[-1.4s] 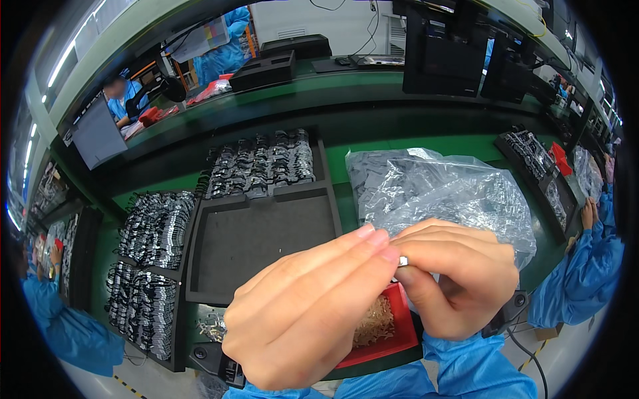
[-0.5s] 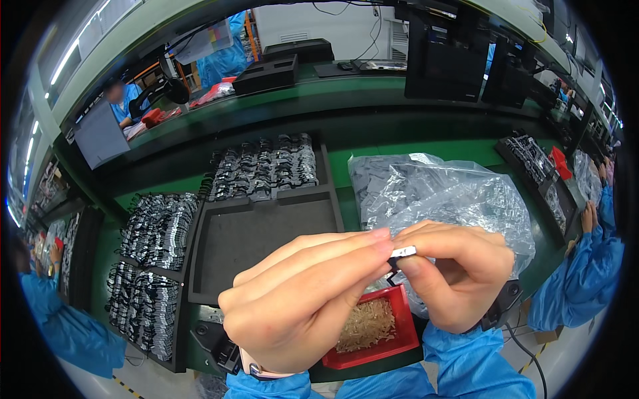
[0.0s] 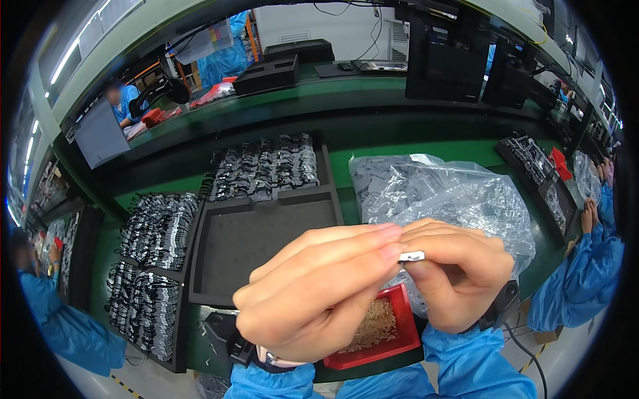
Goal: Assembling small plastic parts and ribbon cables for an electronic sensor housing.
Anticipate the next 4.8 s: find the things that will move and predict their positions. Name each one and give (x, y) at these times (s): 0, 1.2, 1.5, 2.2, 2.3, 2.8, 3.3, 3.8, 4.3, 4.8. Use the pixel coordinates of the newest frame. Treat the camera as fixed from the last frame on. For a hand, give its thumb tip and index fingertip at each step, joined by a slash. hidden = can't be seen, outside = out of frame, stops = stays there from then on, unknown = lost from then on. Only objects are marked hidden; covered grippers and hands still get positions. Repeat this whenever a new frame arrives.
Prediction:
ribbon cable assembly with gray plate: (409, 258) (400, 249) (390, 259) (324, 264) (323, 270) (328, 280) stops
black ribbon cable with white end strip: hidden hidden hidden hidden hidden hidden hidden (263, 322) (266, 315) (286, 308)
left hand: (380, 254)/(383, 237) (374, 249)/(377, 234) (357, 249)/(396, 217) (307, 270)/(312, 260) (306, 279)/(309, 267) (295, 287)/(304, 267) (252, 323)/(258, 313) (255, 322)/(261, 313) (251, 311)/(255, 297) (271, 308)/(267, 288)
right hand: (393, 260)/(398, 242) (393, 253)/(394, 235) (392, 237)/(391, 224) (515, 156)/(476, 138) (529, 161)/(491, 138) (536, 174)/(499, 144) (544, 189)/(509, 157) (538, 198)/(500, 171) (338, 286)/(331, 275) (296, 315)/(284, 294)

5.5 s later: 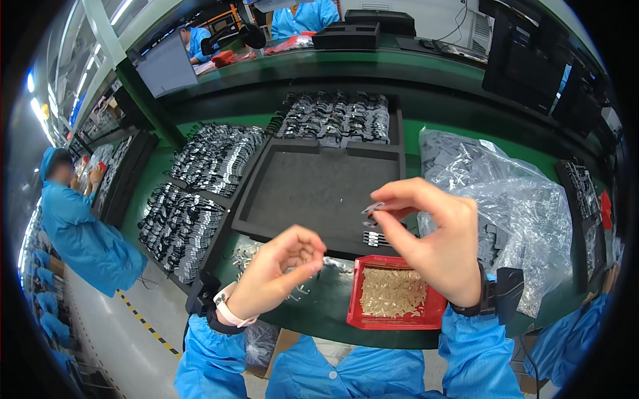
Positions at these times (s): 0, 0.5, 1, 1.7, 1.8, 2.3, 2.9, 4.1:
black ribbon cable with white end strip: (372, 212) (410, 206) (446, 211) (454, 244) (451, 233) (591, 203) (609, 225) (586, 205)
left hand: (322, 264)/(321, 251) (329, 270)/(330, 262) (411, 225)/(416, 216) (429, 225)/(432, 219) (428, 223)/(430, 219) (391, 297)/(393, 293) (471, 260)/(473, 254) (476, 213)/(478, 177)
right hand: (385, 211)/(383, 195) (427, 205)/(428, 179) (458, 213)/(464, 174) (461, 237)/(471, 219) (465, 238)/(475, 220) (606, 198)/(608, 178) unknown

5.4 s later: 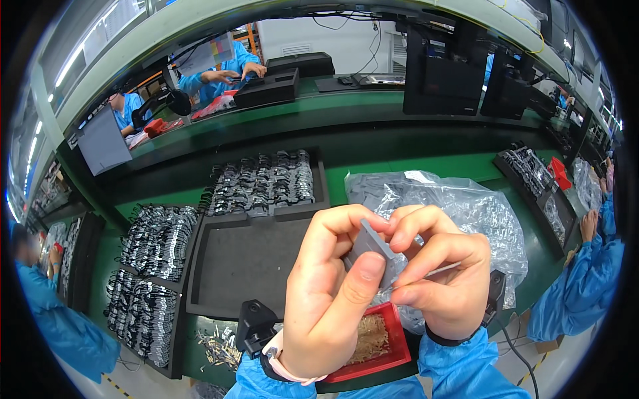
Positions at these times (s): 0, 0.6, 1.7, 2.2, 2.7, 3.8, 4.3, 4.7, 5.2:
black ribbon cable with white end strip: (431, 273) (432, 268) (405, 247) (391, 300) (376, 306) (384, 236) (384, 229) (395, 230) (354, 232)
gray plastic plate: (375, 256) (376, 256) (382, 241) (381, 289) (382, 297) (408, 244) (398, 257) (402, 262) (362, 270)
left hand: (378, 252)/(371, 215) (383, 265)/(377, 219) (378, 235)/(367, 186) (386, 261)/(412, 214) (399, 265)/(426, 233) (397, 256)/(403, 235) (376, 232)/(360, 204) (355, 240)/(351, 231) (331, 243)/(334, 235)
right hand: (382, 305)/(392, 280) (381, 301)/(394, 279) (392, 282)/(400, 212) (400, 291)/(406, 246) (398, 292)/(397, 270) (412, 231)/(415, 204) (398, 243)/(396, 224) (400, 237)/(400, 226) (370, 242)/(371, 232)

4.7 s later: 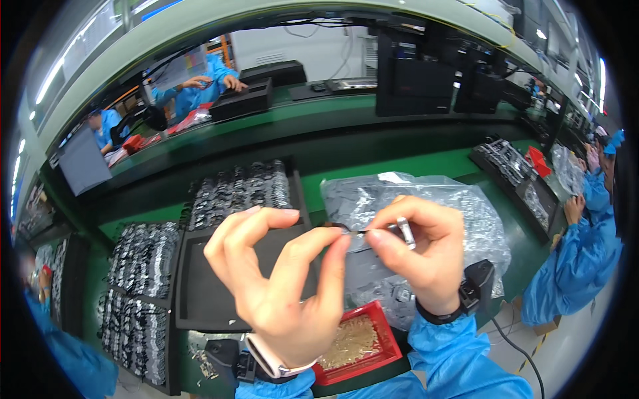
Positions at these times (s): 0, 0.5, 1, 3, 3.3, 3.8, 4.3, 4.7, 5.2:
black ribbon cable with white end strip: (361, 232) (323, 238) (344, 234) (353, 236) (411, 244) (364, 236) (362, 236) (356, 234) (355, 235)
gray plastic plate: (371, 261) (334, 272) (355, 269) (361, 270) (417, 261) (383, 272) (377, 278) (370, 282) (366, 281)
left hand: (325, 244)/(319, 237) (302, 249)/(305, 242) (327, 251)/(329, 240) (333, 254)/(335, 239) (341, 255)/(346, 245) (331, 266)/(344, 257) (338, 260)/(349, 249) (334, 260)/(346, 246) (334, 260)/(342, 245)
right hand: (367, 238)/(366, 228) (339, 245)/(339, 236) (353, 242)/(348, 230) (363, 250)/(356, 240) (427, 235)/(423, 227) (376, 240)/(373, 238) (370, 249)/(367, 248) (365, 248)/(362, 246) (366, 246)/(364, 246)

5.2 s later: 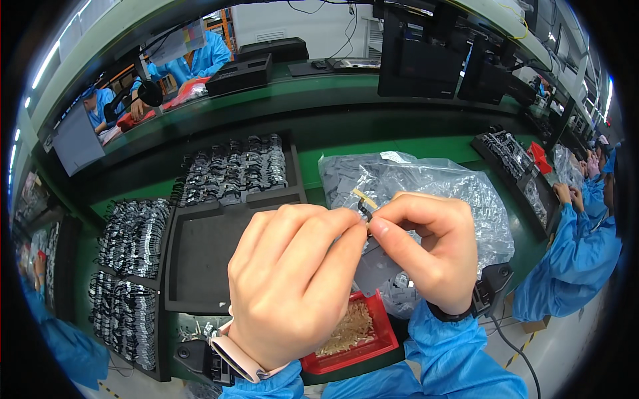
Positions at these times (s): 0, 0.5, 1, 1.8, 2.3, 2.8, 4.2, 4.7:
black ribbon cable with white end strip: (365, 213) (363, 217) (419, 208) (425, 217) (418, 218) (419, 218) (406, 221) (404, 221)
gray plastic plate: (375, 267) (381, 270) (423, 242) (429, 255) (423, 256) (425, 256) (413, 262) (410, 261)
left hand: (341, 241)/(352, 224) (338, 242)/(353, 228) (325, 338)/(328, 330) (313, 341)/(321, 332) (320, 340)/(319, 334) (303, 299)/(311, 289) (313, 340)/(320, 330) (309, 338)/(318, 325)
right hand: (377, 227)/(374, 227) (375, 232)/(370, 231) (435, 195)/(422, 207) (446, 206)/(428, 216) (437, 212)/(421, 219) (438, 213)/(422, 220) (423, 214)/(409, 220) (421, 216)/(408, 220)

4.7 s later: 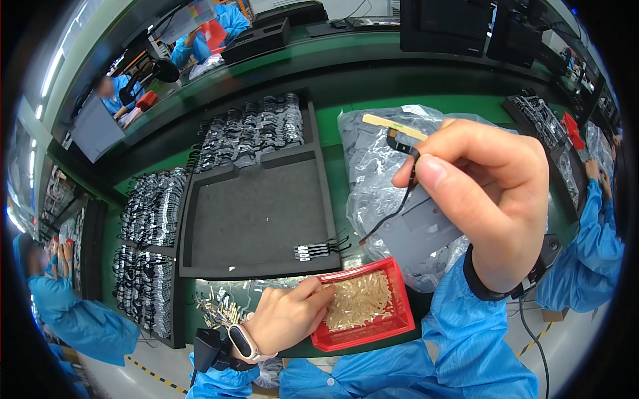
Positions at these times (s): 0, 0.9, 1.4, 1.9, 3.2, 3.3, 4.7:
black ribbon cable with white end strip: (412, 175) (406, 176) (388, 217) (389, 222) (376, 223) (375, 223) (333, 196)
gray plastic plate: (418, 227) (417, 225) (365, 204) (335, 213) (319, 221) (318, 221) (315, 211)
left hand: (320, 307)/(330, 293) (330, 305)/(333, 287) (349, 227)/(340, 198) (315, 222)/(301, 191) (354, 234)/(320, 205) (352, 234)/(317, 204) (298, 213)/(265, 177)
right hand: (433, 168)/(418, 173) (427, 171)/(412, 177) (417, 206)/(405, 170) (383, 240)/(383, 192) (367, 229)/(371, 214) (363, 230)/(368, 214) (353, 215)/(365, 190)

